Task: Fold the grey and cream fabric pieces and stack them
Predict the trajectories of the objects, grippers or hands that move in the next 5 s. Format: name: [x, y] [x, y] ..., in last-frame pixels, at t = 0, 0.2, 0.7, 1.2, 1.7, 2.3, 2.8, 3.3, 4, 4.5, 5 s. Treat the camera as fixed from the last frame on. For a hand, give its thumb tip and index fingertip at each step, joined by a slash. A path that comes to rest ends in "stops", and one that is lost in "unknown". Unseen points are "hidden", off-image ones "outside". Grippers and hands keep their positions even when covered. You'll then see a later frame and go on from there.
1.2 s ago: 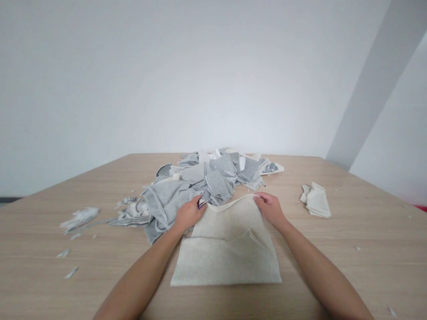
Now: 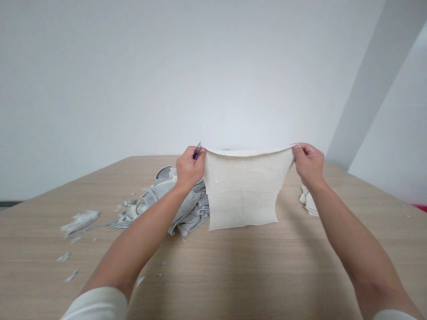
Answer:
cream fabric piece: [244, 188] [245, 184] [252, 226] [235, 244] [240, 244] [235, 242] [239, 248] [237, 248] [237, 245] stops
purple thread snips: [197, 152] [188, 147] [198, 173] [210, 196] [206, 197] [201, 193] [206, 202] [181, 221] [180, 249] hidden hidden
left hand: [203, 151]/[202, 154] [198, 146]/[196, 152] [209, 172]/[206, 179] [220, 196]/[217, 203] [215, 196]/[213, 203] [209, 194]/[209, 200] [215, 202]/[210, 210] [187, 224]/[185, 226] [180, 256]/[179, 253] [199, 236]/[195, 221] [199, 217]/[202, 213]
right hand: [297, 146]/[291, 147] [313, 140]/[306, 140] [290, 166]/[287, 168] [240, 227]/[237, 224] [216, 246]/[219, 244] [278, 196]/[278, 194] [259, 212]/[259, 203] [250, 212]/[249, 211] [245, 213]/[244, 215] [246, 200]/[244, 198] [248, 198]/[250, 191]

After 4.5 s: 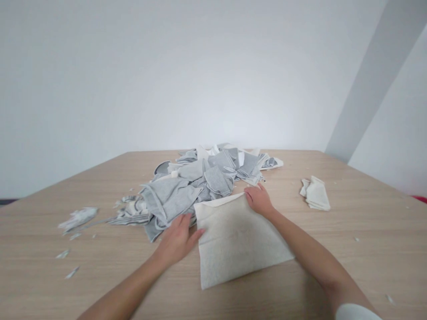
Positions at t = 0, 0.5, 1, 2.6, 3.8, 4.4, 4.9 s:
cream fabric piece: [238, 238] [237, 238] [218, 251] [249, 186] [236, 221] [234, 251] [233, 253]
left hand: [199, 231]/[195, 217] [199, 212]/[202, 209] [218, 196]/[218, 201] [196, 198]/[196, 200] [197, 185]/[196, 184] [238, 200]/[236, 204] [235, 207]/[236, 213]
right hand: [247, 194]/[244, 193] [249, 193]/[250, 186] [218, 232]/[220, 202] [295, 141]/[291, 147] [272, 178]/[271, 186] [241, 213]/[241, 223] [243, 214]/[240, 230]

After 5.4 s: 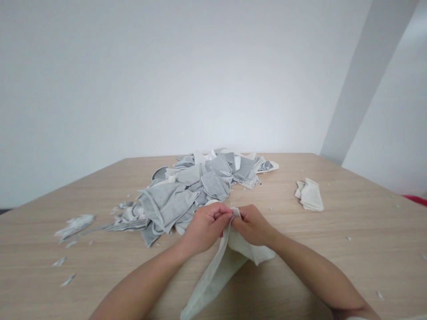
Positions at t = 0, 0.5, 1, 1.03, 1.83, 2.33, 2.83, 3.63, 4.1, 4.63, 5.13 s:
cream fabric piece: [225, 260] [224, 262] [228, 258] [229, 259] [259, 252] [243, 239] [239, 191] [247, 186] [240, 235] [242, 263] [242, 269]
left hand: [231, 215]/[233, 219] [232, 217]/[237, 218] [231, 223]/[234, 216] [231, 223]/[232, 217] [212, 238]/[203, 242] [206, 209]/[203, 209] [213, 170]/[206, 171] [219, 157]/[217, 159] [213, 267]/[211, 263] unknown
right hand: [232, 221]/[228, 234] [230, 229]/[223, 238] [233, 226]/[236, 235] [234, 226]/[238, 235] [259, 212]/[245, 216] [270, 201]/[256, 203] [262, 163]/[258, 167] [266, 153]/[262, 157] [272, 249]/[262, 247] outside/[269, 311] [237, 240]/[237, 226]

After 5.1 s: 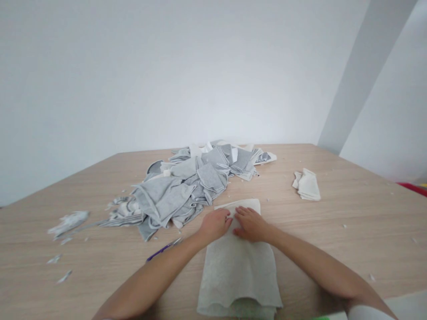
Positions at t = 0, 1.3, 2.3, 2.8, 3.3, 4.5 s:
left hand: [230, 220]/[230, 218] [223, 205]/[222, 201] [213, 206]/[218, 206] [217, 209]/[218, 209] [218, 216]/[222, 216] [220, 207]/[223, 206]
right hand: [234, 232]/[234, 218] [241, 219]/[241, 207] [252, 204]/[254, 203] stops

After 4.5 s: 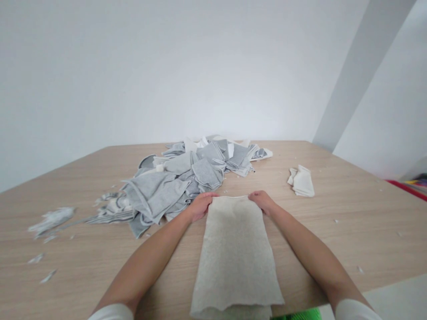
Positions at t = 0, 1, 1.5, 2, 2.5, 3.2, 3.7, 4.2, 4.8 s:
cream fabric piece: [237, 251] [238, 250] [236, 247] [236, 247] [229, 261] [226, 263] [229, 259] [242, 222] [239, 216]
left hand: [216, 204]/[219, 202] [222, 207]/[224, 207] [235, 301]/[232, 294] [234, 305]/[231, 292] outside [216, 225]/[218, 222] [214, 209]/[217, 198] [216, 189]/[218, 188] [217, 228]/[220, 225]
right hand: [248, 198]/[249, 201] [248, 196]/[249, 199] [248, 199]/[249, 201] [248, 203]/[246, 203] [249, 211]/[249, 214] [244, 210]/[246, 206] [249, 208]/[247, 206] [252, 183]/[248, 180] [265, 224]/[257, 222]

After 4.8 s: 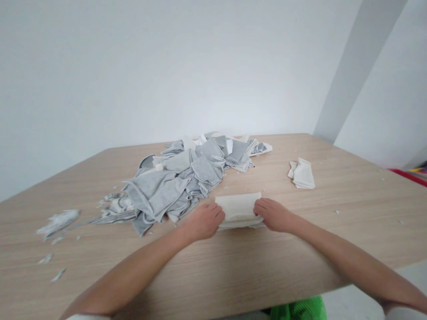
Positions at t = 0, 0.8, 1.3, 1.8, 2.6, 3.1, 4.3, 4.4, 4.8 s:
cream fabric piece: [239, 211] [242, 214] [249, 193] [254, 223] [247, 217] [239, 225] [240, 220] [240, 220] [239, 224]
left hand: [217, 223]/[220, 220] [221, 225]/[223, 223] [221, 168]/[220, 166] [223, 162]/[221, 157] [251, 246]/[249, 250] [189, 234]/[185, 228] [251, 268]/[248, 258] [234, 252]/[229, 255] [196, 221]/[190, 219]
right hand: [265, 217]/[257, 216] [268, 223]/[264, 220] [269, 160]/[270, 160] [268, 159]/[267, 158] [264, 193]/[266, 188] [262, 194]/[263, 192] [259, 206]/[262, 204] stops

